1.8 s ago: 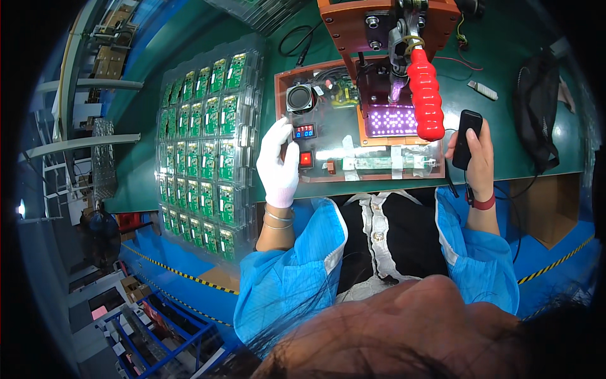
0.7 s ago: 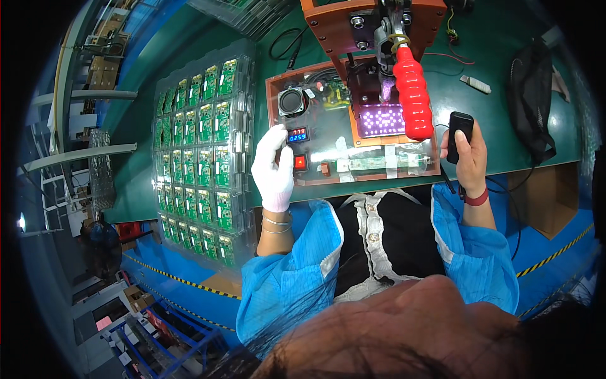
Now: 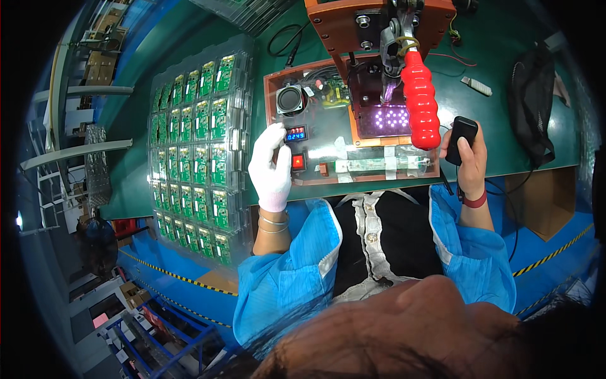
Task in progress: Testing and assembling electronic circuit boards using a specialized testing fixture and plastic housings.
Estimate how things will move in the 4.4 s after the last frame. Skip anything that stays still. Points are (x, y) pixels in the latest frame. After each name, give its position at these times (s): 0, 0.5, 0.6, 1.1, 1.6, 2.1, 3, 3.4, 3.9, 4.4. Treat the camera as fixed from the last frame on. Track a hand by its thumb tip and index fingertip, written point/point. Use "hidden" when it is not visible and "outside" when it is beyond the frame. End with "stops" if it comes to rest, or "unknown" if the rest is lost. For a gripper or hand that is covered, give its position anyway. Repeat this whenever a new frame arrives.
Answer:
black remote control: (461, 139) (461, 139) (461, 139) (468, 117) (516, 243) (491, 139) (442, 115) (440, 117) (445, 120) (445, 120)
right hand: (459, 137)/(452, 125) (458, 136)/(451, 126) (458, 135)/(450, 122) (469, 104)/(464, 99) (539, 275)/(556, 249) (473, 141)/(485, 115) (437, 118)/(445, 101) (438, 120)/(444, 105) (456, 106)/(459, 98) (462, 107)/(469, 98)

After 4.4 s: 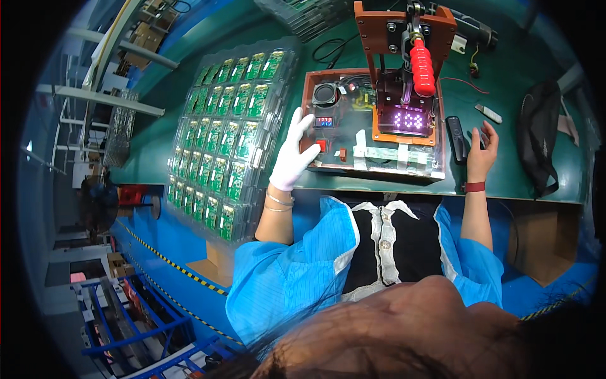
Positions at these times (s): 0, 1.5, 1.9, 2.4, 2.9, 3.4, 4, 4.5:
green circuit board with LEDs: (406, 121) (406, 121) (406, 121) (410, 128) (392, 150) (397, 177) (399, 187) (393, 203)
left hand: (317, 147)/(311, 120) (322, 149)/(329, 130) (386, 157)/(395, 135) (389, 151)/(398, 133) (364, 155)/(380, 148) (365, 180)/(371, 165) (374, 198)/(379, 170) (383, 226)/(398, 189)
right hand: (473, 132)/(480, 124) (522, 88)/(511, 63) (505, 166)/(510, 152) (474, 154)/(477, 147) (472, 155)/(474, 148) (430, 191)/(431, 172) (418, 193)/(418, 172) (413, 210)/(415, 187)

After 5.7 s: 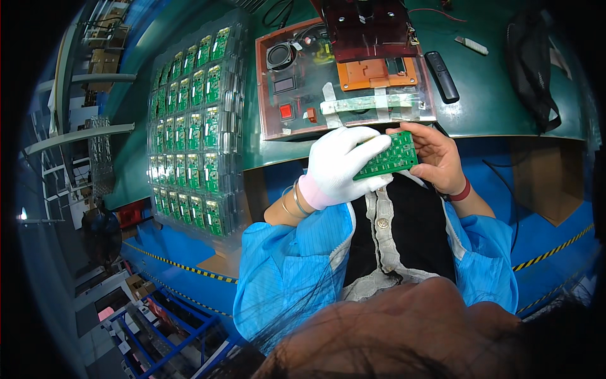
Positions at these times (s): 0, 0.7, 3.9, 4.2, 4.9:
green circuit board with LEDs: (386, 156) (387, 157) (388, 155) (388, 156) (306, 83)
right hand: (407, 176)/(396, 123) (409, 178)/(399, 124) (409, 174)/(399, 123) (409, 173)/(399, 123) (475, 92)/(476, 83)

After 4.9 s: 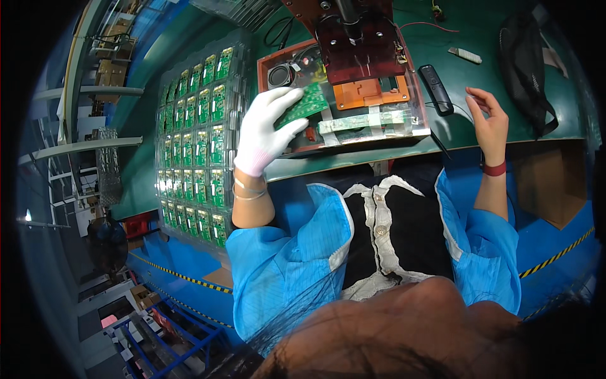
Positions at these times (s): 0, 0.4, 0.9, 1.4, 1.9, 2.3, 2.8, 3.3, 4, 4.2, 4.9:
green circuit board with LEDs: (303, 104) (352, 89) (364, 88) (376, 87) (383, 88) (383, 88) hidden hidden hidden hidden hidden
small white utility knife: (466, 55) (466, 55) (466, 55) (454, 53) (465, 47) (417, 76) hidden hidden hidden hidden hidden
left hand: (306, 125)/(300, 96) (351, 104)/(352, 76) (370, 104)/(369, 75) (371, 136)/(368, 97) (382, 144)/(371, 98) (381, 150)/(374, 101) (373, 151)/(375, 101) (370, 150)/(376, 103) (371, 146)/(376, 97) stops
right hand: (468, 102)/(469, 92) (459, 100)/(462, 92) (462, 58)/(468, 45) (455, 57)/(455, 44) (464, 57)/(464, 51) (430, 87)/(423, 77) (417, 86)/(414, 79) (418, 89)/(415, 83) stops

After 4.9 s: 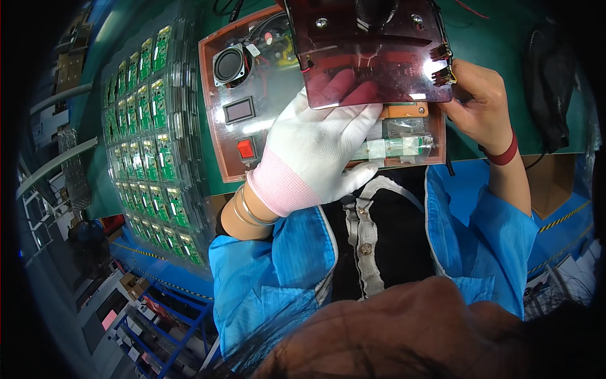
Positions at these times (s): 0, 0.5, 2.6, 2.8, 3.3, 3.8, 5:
left hand: (365, 161)/(377, 99) (364, 164)/(374, 104) (368, 162)/(373, 104) (368, 162)/(373, 105) (367, 163)/(372, 104) (366, 162)/(375, 103) (315, 165)/(323, 132)

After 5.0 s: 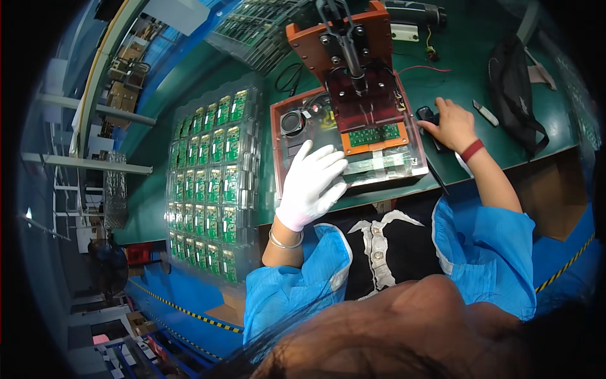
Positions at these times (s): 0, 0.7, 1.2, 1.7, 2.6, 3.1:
black remote control: (429, 123) (429, 123) (431, 116) (435, 115) (450, 114) (452, 125)
left hand: (342, 187)/(346, 162) (287, 179)/(286, 158) (269, 190)/(261, 170) (266, 183)/(258, 164) (296, 173)/(284, 151) (295, 160)/(286, 136)
right hand: (430, 116)/(444, 110) (487, 172)/(492, 166) (429, 129)/(431, 120) outside (428, 120)/(430, 86) (444, 114)/(440, 109)

